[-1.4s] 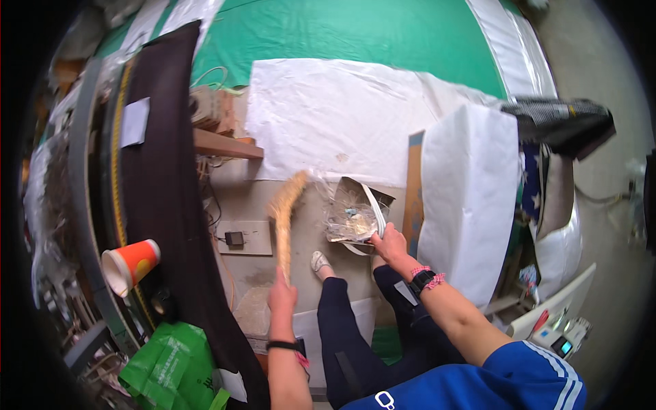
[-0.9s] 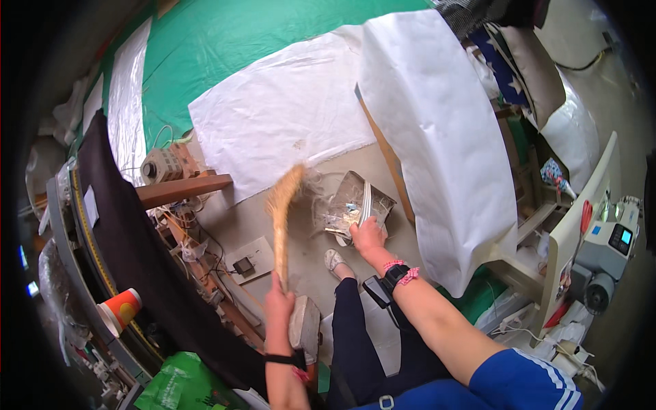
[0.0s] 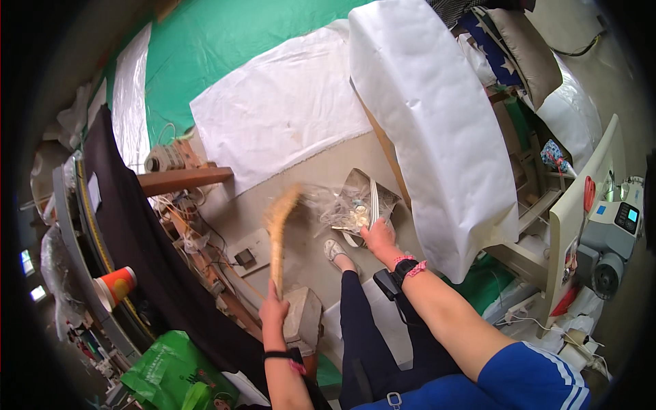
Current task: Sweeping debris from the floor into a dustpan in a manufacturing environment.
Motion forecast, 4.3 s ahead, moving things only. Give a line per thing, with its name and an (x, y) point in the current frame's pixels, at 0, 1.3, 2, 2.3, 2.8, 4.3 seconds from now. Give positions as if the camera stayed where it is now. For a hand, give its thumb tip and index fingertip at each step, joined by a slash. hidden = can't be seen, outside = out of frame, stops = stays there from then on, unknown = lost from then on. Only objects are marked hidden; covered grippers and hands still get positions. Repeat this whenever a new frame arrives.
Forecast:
straw hand broom: (277, 241) (358, 217) (353, 267) (364, 300) (353, 335) outside
metal dustpan with loop handle: (362, 207) (391, 210) (372, 230) (347, 264) (320, 298) outside
thin clear plastic film scraps: (320, 201) (350, 192) hidden hidden hidden hidden
left hand: (290, 304)/(274, 281) (331, 283)/(332, 253) (373, 316)/(354, 300) (373, 362)/(359, 339) (393, 394)/(372, 378) unknown
right hand: (365, 227)/(379, 227) (392, 225)/(403, 230) (381, 253)/(393, 245) (385, 286)/(394, 276) (359, 306)/(369, 287) outside

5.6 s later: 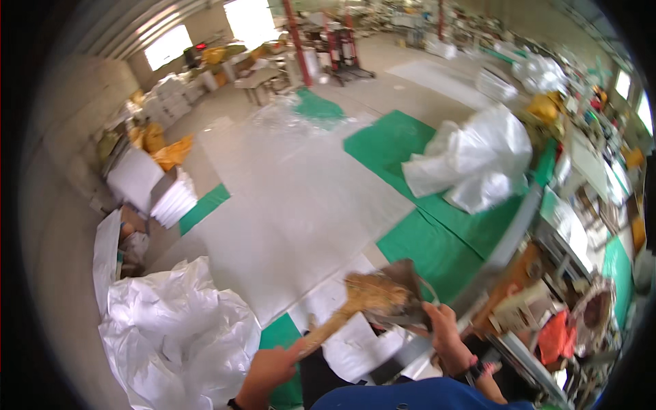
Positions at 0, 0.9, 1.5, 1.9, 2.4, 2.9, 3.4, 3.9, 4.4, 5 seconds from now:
straw hand broom: (341, 316) (302, 175) (330, 122) (351, 83) (381, 65) (391, 56) (390, 61) (404, 69) (399, 51) (391, 31)
metal dustpan with loop handle: (398, 294) (332, 166) (355, 108) (374, 71) (400, 62) (404, 56) (410, 65) (416, 69) (410, 51) (401, 32)
left hand: (292, 364)/(301, 343) (269, 211)/(277, 200) (305, 138)/(303, 135) (326, 88)/(331, 87) (362, 67)/(366, 66) (379, 58)/(380, 58) (387, 61)/(387, 62) (404, 67)/(401, 70) (390, 48)/(392, 50) (382, 31)/(385, 31)
right hand: (425, 305)/(420, 308) (367, 169)/(368, 176) (368, 108)/(367, 113) (384, 71)/(383, 74) (405, 61)/(406, 64) (409, 55)/(409, 58) (410, 64)/(413, 67) (413, 68)/(417, 71) (414, 50)/(414, 52) (405, 30)/(406, 31)

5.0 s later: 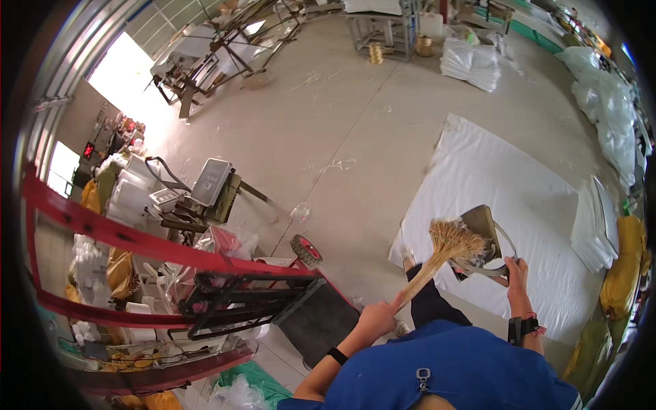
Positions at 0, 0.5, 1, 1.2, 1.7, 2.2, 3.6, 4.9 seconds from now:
straw hand broom: (430, 266) (325, 172) (275, 200) (264, 211) (285, 174) (293, 175) (201, 90) (150, 107)
metal dustpan with loop handle: (476, 241) (345, 134) (298, 153) (294, 159) (296, 151) (302, 146) (213, 77) (154, 96)
white sheet scrap: (435, 339) (435, 339) (435, 339) (435, 339) (274, 164) hidden hidden hidden
crumpled clear plastic piece: (300, 212) (300, 212) (300, 212) (300, 212) (300, 187) (305, 179) hidden hidden
left hand: (390, 315)/(400, 292) (314, 222)/(311, 208) (286, 214)/(282, 214) (278, 215)/(275, 217) (303, 170)/(301, 174) (312, 179)/(304, 184) (191, 106)/(192, 105) (144, 113)/(144, 114)
right hand: (507, 258)/(507, 262) (359, 133)/(362, 134) (298, 158)/(304, 155) (294, 164)/(301, 160) (297, 152)/(303, 149) (301, 151)/(308, 147) (219, 67)/(222, 68) (157, 92)/(158, 92)

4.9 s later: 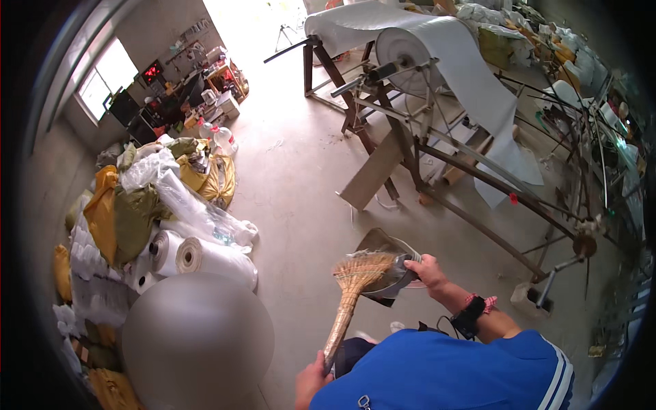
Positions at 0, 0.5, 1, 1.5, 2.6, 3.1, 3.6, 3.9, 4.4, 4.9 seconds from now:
straw hand broom: (346, 305) (262, 169) (243, 117) (228, 83) (248, 47) (255, 41) (252, 35) (253, 35) (248, 35) (246, 33)
metal dustpan with loop handle: (383, 266) (291, 143) (262, 100) (240, 72) (256, 40) (264, 37) (262, 32) (262, 31) (255, 32) (253, 29)
left hand: (332, 376)/(322, 353) (235, 211)/(236, 198) (226, 133)/(226, 136) (216, 94)/(216, 94) (234, 52)/(236, 53) (242, 44)/(244, 46) (241, 38)/(243, 39) (243, 37)/(245, 39) (242, 36)/(242, 38) (238, 35)/(238, 37)
right hand: (408, 262)/(410, 263) (307, 139)/(312, 144) (269, 94)/(272, 96) (248, 67)/(250, 69) (262, 37)/(262, 39) (267, 34)/(268, 36) (266, 29)/(266, 30) (266, 28)/(267, 28) (260, 28)/(261, 29) (258, 26)/(258, 27)

